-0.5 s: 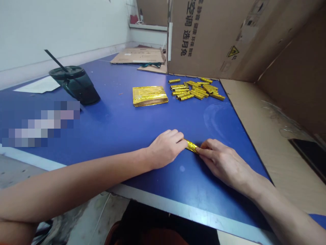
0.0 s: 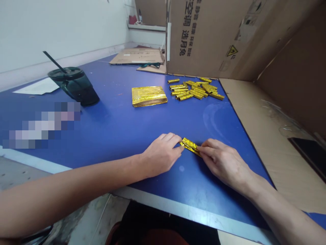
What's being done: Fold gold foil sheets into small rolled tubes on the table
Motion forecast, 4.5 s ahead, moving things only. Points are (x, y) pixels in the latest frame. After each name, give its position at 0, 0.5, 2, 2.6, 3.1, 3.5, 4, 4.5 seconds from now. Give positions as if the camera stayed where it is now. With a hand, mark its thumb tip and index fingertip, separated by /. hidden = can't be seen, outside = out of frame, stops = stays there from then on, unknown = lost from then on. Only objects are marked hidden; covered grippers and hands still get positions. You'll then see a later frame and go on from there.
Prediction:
folded gold foil sheet: (190, 146) (192, 146) (191, 145) (191, 145) (191, 148) (195, 145) (198, 136) (200, 133)
left hand: (181, 153)/(182, 149) (181, 153)/(187, 147) (186, 141)/(180, 142) (185, 140)/(190, 139) (188, 152)/(184, 148) (189, 139)/(188, 143) (195, 128)/(192, 132) (193, 125)/(192, 130)
right hand: (202, 152)/(196, 153) (203, 152)/(196, 152) (201, 156)/(191, 146) (200, 155)/(192, 153) (202, 155)/(193, 151) (206, 145)/(198, 147) (208, 140)/(212, 134) (211, 138)/(216, 136)

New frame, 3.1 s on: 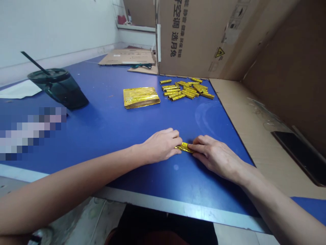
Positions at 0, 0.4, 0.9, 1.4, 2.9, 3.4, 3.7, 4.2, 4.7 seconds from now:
folded gold foil sheet: (184, 147) (188, 143) (191, 134) (192, 131) (185, 160) (188, 163) (189, 160) (188, 161) (191, 157)
left hand: (182, 151)/(178, 147) (182, 139)/(182, 142) (187, 127)/(185, 132) (185, 124)/(184, 129) (191, 153)/(188, 155) (190, 154)/(190, 159) (191, 149)/(191, 158) (189, 155)/(191, 159) (186, 153)/(187, 157)
right hand: (195, 153)/(187, 150) (198, 143)/(191, 145) (199, 138)/(203, 132) (202, 135)/(207, 133) (197, 150)/(200, 148) (198, 152)/(200, 155) (198, 150)/(200, 152) (198, 150)/(200, 153) (197, 145)/(200, 148)

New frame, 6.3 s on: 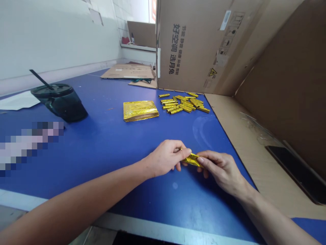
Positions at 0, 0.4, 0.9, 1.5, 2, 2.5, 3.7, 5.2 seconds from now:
folded gold foil sheet: (192, 160) (191, 159) (190, 161) (192, 159) (192, 156) (191, 159) (190, 160) (192, 153)
left hand: (192, 151)/(189, 157) (188, 147)/(186, 158) (191, 150)/(189, 160) (191, 155)/(193, 157) (190, 152)/(191, 155) (190, 155)/(190, 158) (189, 153)/(192, 159) (189, 155)/(190, 148)
right hand: (197, 159)/(193, 164) (198, 157)/(195, 165) (198, 160)/(193, 166) (200, 160)/(195, 164) (201, 161)/(194, 160) (199, 161)/(191, 160) (197, 162)/(193, 168) (201, 149)/(208, 165)

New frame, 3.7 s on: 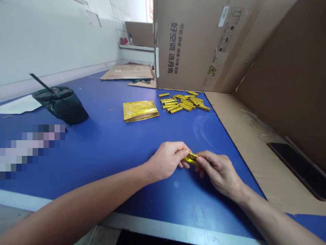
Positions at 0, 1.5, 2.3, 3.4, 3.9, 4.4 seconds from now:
folded gold foil sheet: (191, 159) (193, 151) (194, 151) (191, 159) (188, 158) (184, 162)
left hand: (189, 151)/(192, 158) (190, 153)/(190, 147) (189, 149)/(185, 149) (188, 152)/(188, 154) (187, 155)/(188, 158) (181, 166)/(177, 168)
right hand: (197, 160)/(194, 166) (201, 147)/(208, 163) (205, 151)/(205, 161) (198, 155)/(199, 164) (195, 159)/(193, 164) (190, 166)/(190, 169)

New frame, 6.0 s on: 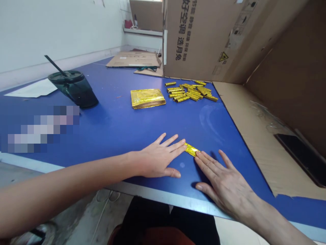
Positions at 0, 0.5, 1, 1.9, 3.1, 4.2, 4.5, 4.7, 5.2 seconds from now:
folded gold foil sheet: (191, 150) (188, 151) (188, 151) (187, 144) (178, 130) (183, 131) (183, 132) (176, 130) (182, 131)
left hand: (182, 176)/(188, 148) (189, 200)/(187, 157) (186, 196)/(187, 157) (185, 185)/(187, 147) (177, 146)/(179, 126) (190, 164)/(185, 133) (188, 165)/(191, 134) (190, 164)/(187, 131) (191, 160)/(185, 131)
right hand: (196, 183)/(193, 158) (189, 181)/(189, 152) (195, 178)/(192, 151) (197, 171)/(190, 148) (173, 160)/(180, 136) (180, 141)/(184, 126) (165, 145)/(167, 127) (175, 145)/(176, 126) (183, 149)/(184, 129)

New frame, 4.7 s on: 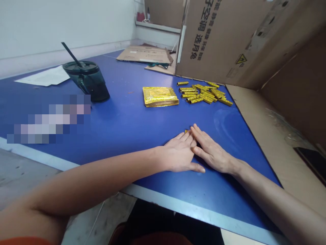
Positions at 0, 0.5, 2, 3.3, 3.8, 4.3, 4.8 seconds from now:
folded gold foil sheet: (192, 133) (198, 134) (197, 135) (196, 138) (198, 139) (194, 139) (194, 139)
left hand: (207, 171)/(203, 135) (208, 167)/(200, 135) (196, 147)/(191, 135) (191, 139)/(189, 141) (193, 137)/(194, 137) (191, 135)/(190, 137) (191, 148)/(192, 140)
right hand: (192, 150)/(191, 129) (197, 154)/(198, 132) (204, 140)/(200, 137) (205, 143)/(200, 143) (207, 138)/(200, 137) (203, 143)/(196, 141) (195, 153)/(193, 140)

